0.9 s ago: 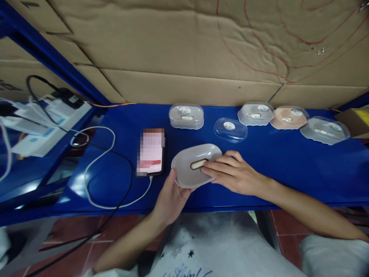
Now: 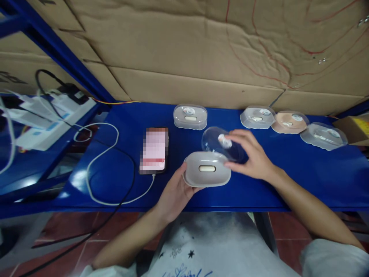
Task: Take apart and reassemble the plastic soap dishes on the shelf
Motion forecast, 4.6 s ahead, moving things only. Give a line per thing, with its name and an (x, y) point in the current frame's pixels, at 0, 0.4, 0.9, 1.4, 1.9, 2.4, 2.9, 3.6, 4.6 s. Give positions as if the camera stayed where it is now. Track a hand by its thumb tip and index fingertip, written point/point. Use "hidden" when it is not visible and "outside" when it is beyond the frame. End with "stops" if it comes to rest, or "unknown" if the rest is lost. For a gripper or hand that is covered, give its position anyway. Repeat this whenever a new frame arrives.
grey soap dish: (207, 169) (204, 172) (205, 172) (216, 149) (224, 121) stops
clear soap dish lid: (222, 144) (206, 167) (206, 166) (217, 142) (224, 115) stops
grey slotted soap tray: (258, 119) (258, 119) (258, 119) (258, 119) (258, 119) (255, 139) (227, 168) (212, 182) (225, 171)
clear soap dish lid: (258, 115) (258, 115) (258, 115) (258, 115) (258, 115) (256, 134) (229, 161) (221, 143) (222, 135)
cream soap dish base: (257, 119) (257, 119) (257, 119) (257, 119) (257, 119) (255, 139) (229, 166) (212, 181) (212, 189)
left hand: (187, 162)/(200, 160) (185, 163)/(202, 159) (184, 161)/(200, 159) (186, 161)/(201, 158) (189, 166)/(205, 163) (194, 169)/(208, 166) (192, 165)/(208, 164) (195, 165)/(206, 168) (205, 204)/(203, 166)
right hand: (224, 163)/(225, 137) (214, 189)/(208, 161) (212, 188)/(205, 160) (223, 164)/(219, 138) (230, 130)/(226, 111) (249, 150)/(247, 127) (226, 180)/(220, 148) (221, 158)/(213, 138) (229, 193)/(215, 159)

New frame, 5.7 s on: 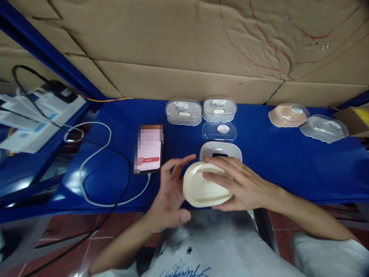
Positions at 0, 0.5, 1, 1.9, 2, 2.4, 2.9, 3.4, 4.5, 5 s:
grey slotted soap tray: (221, 152) (218, 155) (207, 160) (200, 169) (201, 171) (204, 172) (202, 173) (203, 174) (253, 115) (256, 112)
clear soap dish lid: (219, 131) (219, 131) (219, 131) (217, 132) (218, 137) (218, 142) (203, 169) (204, 169) (254, 108) (256, 106)
cream soap dish base: (208, 185) (172, 161) (186, 171) (200, 169) (201, 170) (203, 171) (200, 171) (201, 172) (252, 114) (253, 112)
left hand: (195, 210)/(187, 164) (146, 162)/(152, 147) (176, 162)/(189, 154) (183, 164)/(191, 157) (183, 164)/(193, 158) (181, 163)/(194, 160) (179, 162)/(194, 158) (179, 162)/(196, 159) (192, 171)/(206, 172) (195, 173)/(205, 177)
right hand: (213, 206)/(200, 176) (221, 172)/(213, 160) (217, 179)/(207, 165) (224, 149)/(219, 129) (223, 151)/(219, 131) (224, 161)/(223, 135) (216, 189)/(205, 164) (215, 189)/(206, 162) (257, 124)/(255, 107) (281, 109)/(282, 102)

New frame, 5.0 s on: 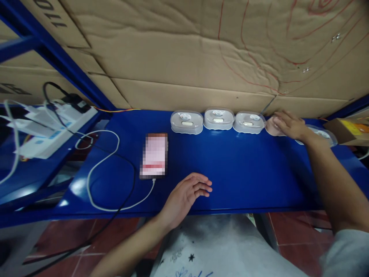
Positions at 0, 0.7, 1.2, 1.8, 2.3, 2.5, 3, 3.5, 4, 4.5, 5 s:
peach slotted soap tray: (277, 127) (237, 159) (228, 164) (225, 159) (207, 142) (203, 154) (208, 147) (207, 146) (205, 145) (207, 136) (208, 150)
clear soap dish lid: (280, 122) (239, 154) (229, 160) (226, 155) (208, 138) (203, 150) (209, 143) (217, 159) (209, 173) stops
cream soap dish base: hidden (238, 158) (227, 163) (224, 159) (208, 141) (203, 153) (208, 146) (207, 146) (205, 145) (209, 136) (210, 149)
grey slotted soap tray: (322, 139) (322, 139) (305, 137) (254, 144) (254, 138) stops
clear soap dish lid: (322, 134) (322, 134) (307, 132) (255, 139) (254, 134) stops
cream soap dish base: (311, 139) (311, 139) (279, 142) (253, 144) (252, 137) stops
left hand: (198, 177)/(207, 182) (201, 181)/(210, 184) (212, 201)/(221, 192) (221, 186)/(229, 169) (209, 178)/(203, 151) (203, 174)/(193, 148) (204, 175)/(205, 159) (189, 168)/(192, 159) (194, 171)/(197, 165) (199, 172)/(198, 157) (181, 155)/(195, 154)
right hand: (274, 119)/(275, 113) (232, 174)/(232, 142) (295, 129)/(309, 120) (252, 151)/(251, 134) (212, 157)/(204, 132) (205, 165)/(197, 139) (210, 155)/(205, 134) (217, 174)/(214, 148) (206, 163)/(202, 139) (208, 144)/(204, 129) (211, 172)/(206, 142)

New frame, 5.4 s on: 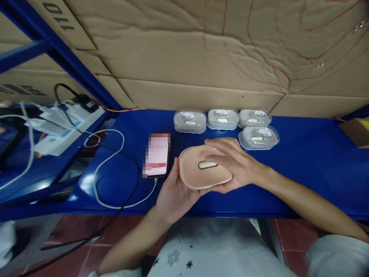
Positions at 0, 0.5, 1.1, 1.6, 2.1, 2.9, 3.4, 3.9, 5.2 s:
peach slotted soap tray: (205, 167) (221, 172) (210, 201) (208, 190) (209, 189) (211, 162) (225, 200) (216, 199) (210, 159)
cream soap dish base: (208, 165) (187, 156) (206, 142) (210, 140) (211, 139) (198, 194) (201, 168) (211, 164) (212, 197)
left hand: (180, 159)/(201, 152) (170, 150)/(186, 144) (201, 144)/(197, 127) (204, 143)/(200, 129) (206, 151)/(206, 145) (179, 214)/(180, 206) (191, 181)/(191, 176) (197, 175)/(200, 170) (199, 214)/(198, 206)
right hand: (211, 192)/(204, 160) (227, 202)/(221, 161) (214, 224)/(206, 192) (213, 210)/(204, 184) (214, 207)/(204, 184) (219, 178)/(209, 160) (236, 213)/(222, 188) (226, 212)/(217, 199) (216, 174)/(208, 166)

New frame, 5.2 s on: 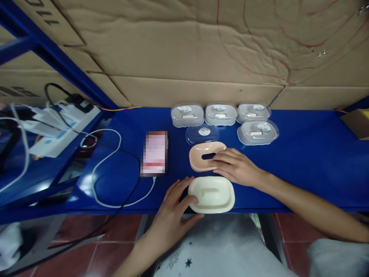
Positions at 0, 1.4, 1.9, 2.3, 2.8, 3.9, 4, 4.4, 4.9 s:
peach slotted soap tray: (208, 156) (205, 173) (196, 173) (202, 178) (207, 183) (201, 178) (201, 178) (201, 181) (201, 153)
clear soap dish lid: (202, 135) (202, 135) (202, 135) (205, 139) (212, 144) (201, 173) (201, 173) (202, 178) (202, 148)
cream soap dish base: (211, 195) (187, 185) (196, 172) (202, 177) (206, 182) (198, 176) (198, 177) (199, 179) (199, 152)
left hand: (198, 212)/(198, 203) (178, 169)/(196, 165) (184, 172)/(187, 156) (188, 173)/(192, 160) (189, 170)/(201, 165) (180, 166)/(195, 163) (180, 166)/(195, 163) (184, 179)/(193, 160) (176, 167)/(195, 158)
right hand: (215, 171)/(207, 164) (220, 189)/(210, 183) (214, 192)/(203, 179) (216, 157)/(211, 140) (215, 158)/(215, 136) (217, 195)/(206, 169) (217, 197)/(207, 169) (217, 194)/(208, 174) (211, 169)/(203, 145)

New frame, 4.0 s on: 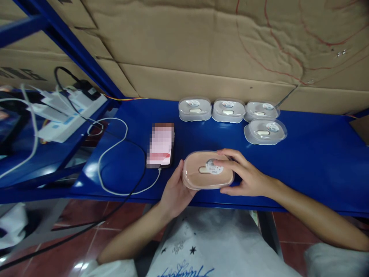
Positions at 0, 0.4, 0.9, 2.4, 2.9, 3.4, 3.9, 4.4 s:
peach slotted soap tray: (207, 172) (208, 175) (209, 147) (200, 136) stops
clear soap dish lid: (208, 167) (209, 171) (209, 142) (201, 131) stops
cream soap dish base: (205, 170) (206, 172) (207, 145) (200, 135) stops
grey slotted soap tray: (265, 134) (265, 134) (265, 134) (233, 176) (228, 181) (220, 180) (220, 178) (230, 165)
clear soap dish lid: (266, 129) (266, 129) (266, 129) (236, 171) (240, 134) stops
cream soap dish base: (263, 133) (263, 133) (263, 133) (231, 175) (226, 180) (220, 179) (219, 177) (214, 185)
left hand: (186, 159)/(201, 157) (192, 171)/(199, 154) (184, 159)/(201, 153) (224, 203)/(214, 164) (214, 199)/(213, 163) (216, 200)/(205, 158) (216, 201)/(203, 157) (213, 195)/(202, 157)
right hand: (221, 191)/(214, 163) (222, 189)/(215, 168) (216, 164)/(211, 139) (239, 191)/(227, 159) (237, 146)/(236, 126) (227, 203)/(213, 174) (229, 199)/(215, 175) (235, 186)/(224, 163)

